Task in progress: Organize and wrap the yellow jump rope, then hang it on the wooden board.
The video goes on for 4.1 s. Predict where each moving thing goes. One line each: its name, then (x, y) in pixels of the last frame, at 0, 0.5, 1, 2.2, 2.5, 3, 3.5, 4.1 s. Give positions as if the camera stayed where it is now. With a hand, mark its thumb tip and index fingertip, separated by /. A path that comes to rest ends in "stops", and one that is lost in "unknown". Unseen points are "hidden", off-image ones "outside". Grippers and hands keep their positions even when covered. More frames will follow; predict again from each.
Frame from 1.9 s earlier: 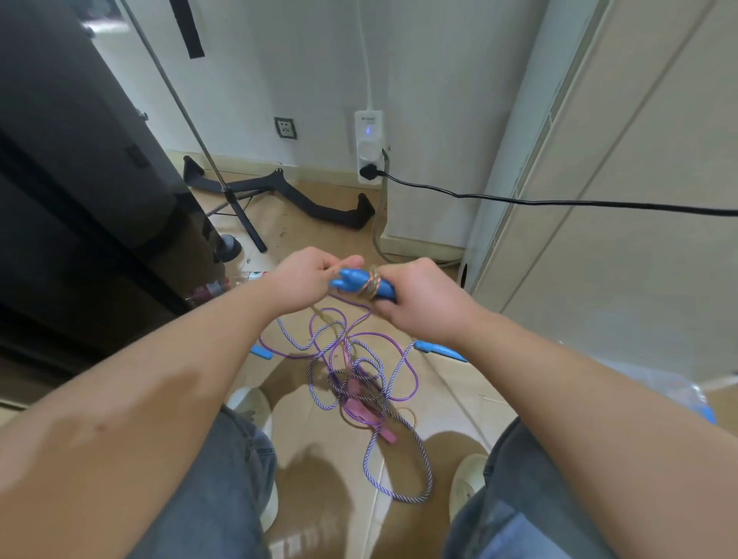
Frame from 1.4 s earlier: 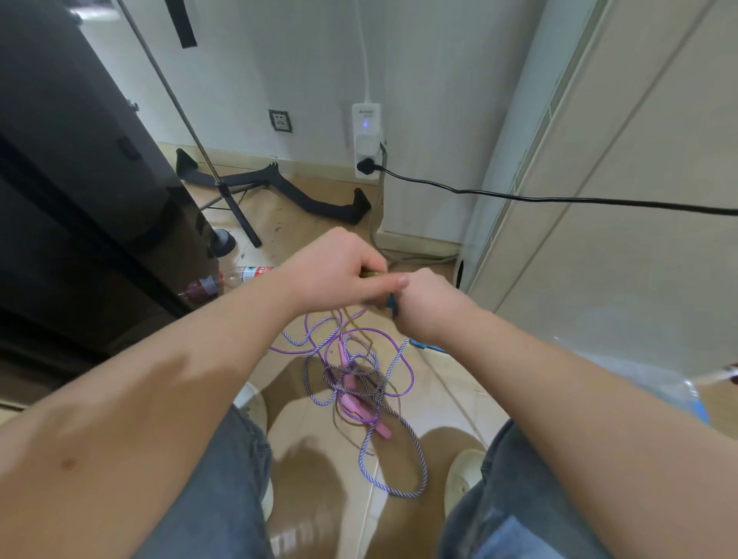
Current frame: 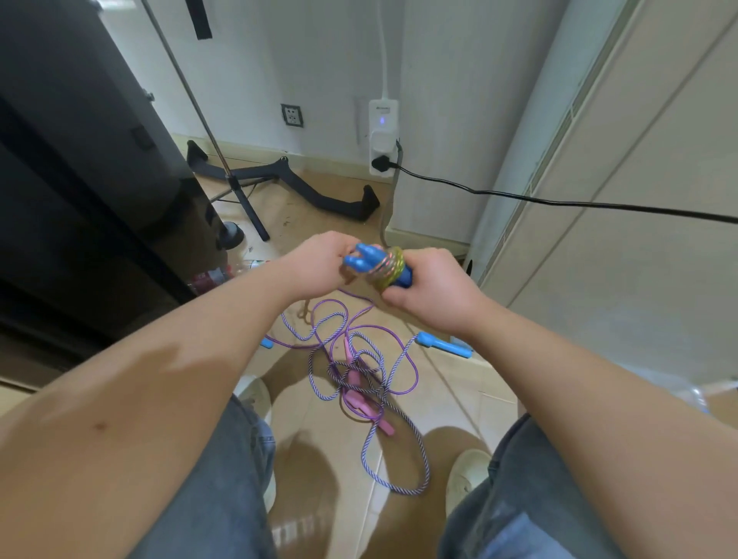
yellow jump rope with dark blue handles: (385, 267) (404, 299) (409, 239) (410, 273) (376, 305) (417, 244) (408, 264) (410, 262)
left hand: (367, 257)/(358, 278) (402, 277)/(356, 279) (374, 244)/(363, 279) (410, 295)/(373, 306) (380, 253)/(347, 276) (398, 264)/(388, 285) (394, 253)/(389, 248) (396, 259)/(393, 255)
right hand: (385, 290)/(397, 287) (421, 305)/(424, 304) (409, 266)/(411, 270) (425, 290)/(431, 288) (389, 317)/(397, 311) (419, 265)/(430, 267) (409, 279)/(421, 276) (384, 271)/(388, 226)

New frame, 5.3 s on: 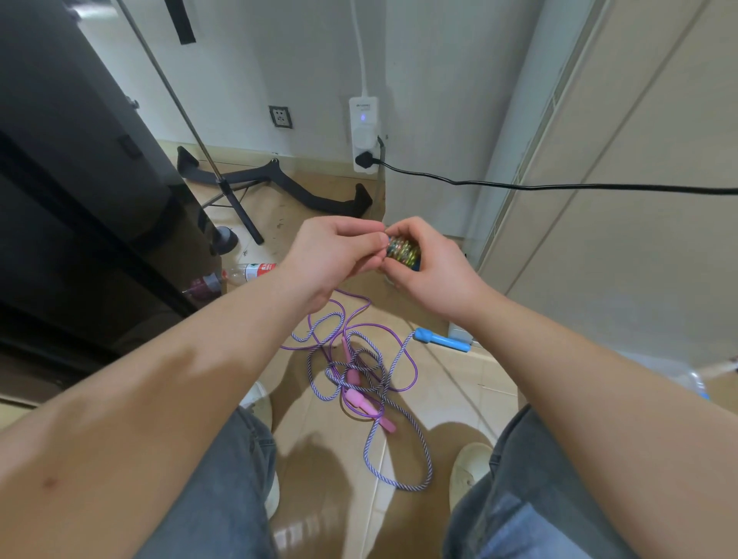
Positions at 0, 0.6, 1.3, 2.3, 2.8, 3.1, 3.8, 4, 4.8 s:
yellow jump rope with dark blue handles: (402, 251) (412, 240) (417, 236) (414, 238) (412, 238) (413, 236) (404, 244) (398, 247) (408, 256)
left hand: (383, 239)/(384, 228) (382, 222)/(377, 219) (391, 246)/(395, 222) (379, 227)/(384, 216) (386, 230)/(389, 223) (388, 229)/(391, 220) (378, 232)/(378, 232) (371, 234)/(371, 232) (373, 228)/(377, 250)
right hand: (378, 256)/(386, 237) (386, 241)/(391, 226) (395, 240)/(397, 223) (394, 240)/(396, 222) (393, 242)/(393, 222) (393, 240)/(393, 219) (390, 254)/(387, 226) (385, 257)/(381, 226) (379, 266)/(389, 243)

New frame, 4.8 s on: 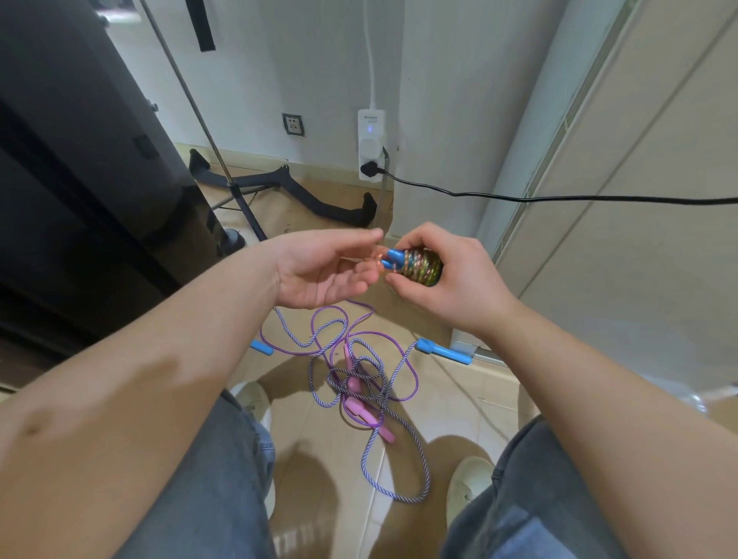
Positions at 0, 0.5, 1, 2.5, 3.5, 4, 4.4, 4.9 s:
yellow jump rope with dark blue handles: (417, 266) (399, 282) (409, 288) (422, 264) (388, 200) (357, 83) outside outside
left hand: (385, 238)/(387, 259) (357, 238)/(365, 257) (389, 257)/(392, 266) (450, 260)/(455, 242) (390, 196)/(389, 201) (349, 16)/(352, 27) outside outside
right hand: (389, 275)/(400, 253) (372, 301)/(384, 273) (385, 301)/(383, 278) (481, 225)/(474, 251) (393, 173)/(387, 176) outside outside unknown

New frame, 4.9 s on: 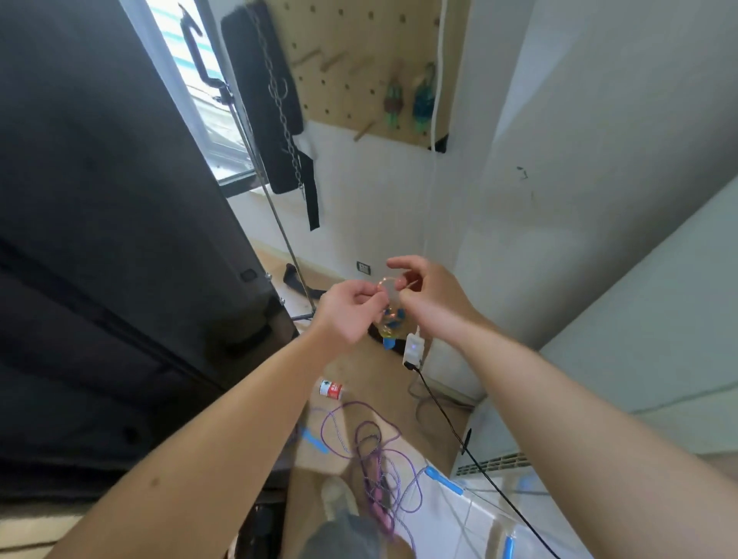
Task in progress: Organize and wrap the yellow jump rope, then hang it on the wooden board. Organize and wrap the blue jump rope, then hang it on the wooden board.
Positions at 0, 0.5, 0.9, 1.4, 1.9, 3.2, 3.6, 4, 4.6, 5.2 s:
yellow jump rope with dark blue handles: (391, 319) (369, 226) (361, 193) (354, 110) (357, 104) (366, 102) (366, 102) (366, 102) hidden hidden
left hand: (384, 289)/(387, 292) (352, 189)/(354, 195) (343, 142)/(345, 157) (340, 64)/(340, 65) (342, 61)/(352, 65) (320, 119)/(329, 112) (347, 214)/(347, 201) (367, 311)/(357, 293) (373, 427)/(369, 422) (370, 472)/(368, 467)
right hand: (405, 291)/(385, 261) (368, 187)/(356, 174) (353, 135)/(345, 131) (351, 58)/(346, 55) (366, 62)/(358, 62) (349, 115)/(349, 107) (376, 219)/(382, 208) (392, 316)/(405, 298) (390, 437)/(399, 425) (381, 479)/(383, 475)

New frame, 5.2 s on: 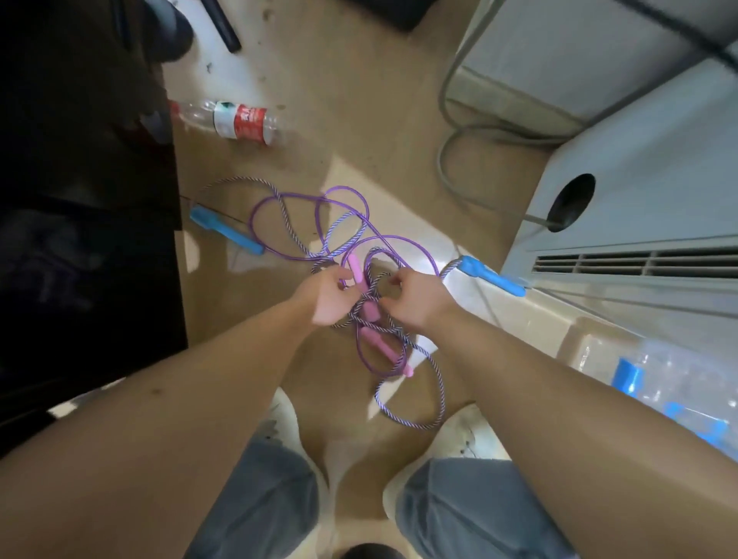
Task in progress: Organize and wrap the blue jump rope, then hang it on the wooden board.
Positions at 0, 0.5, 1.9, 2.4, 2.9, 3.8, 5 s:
left hand: (358, 286)/(350, 276) (358, 290)/(351, 273) (468, 434)/(457, 394) unknown
right hand: (385, 299)/(388, 290) (360, 320)/(365, 275) unknown

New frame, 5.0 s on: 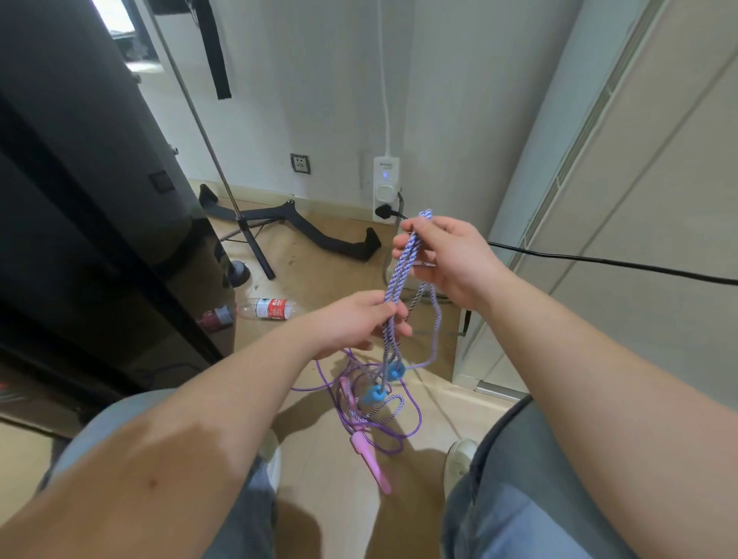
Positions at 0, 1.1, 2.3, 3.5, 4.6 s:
blue braided jump rope with light blue handles: (398, 288) (386, 303) (389, 307) (379, 306) (364, 351)
left hand: (396, 302)/(406, 318) (359, 251)/(369, 270) (360, 272)/(387, 267) (345, 286)/(368, 262) (373, 308)/(350, 322)
right hand: (411, 219)/(400, 231) (389, 321)/(380, 318) (399, 324)/(398, 304) (382, 317)/(389, 324) (403, 348)/(399, 346)

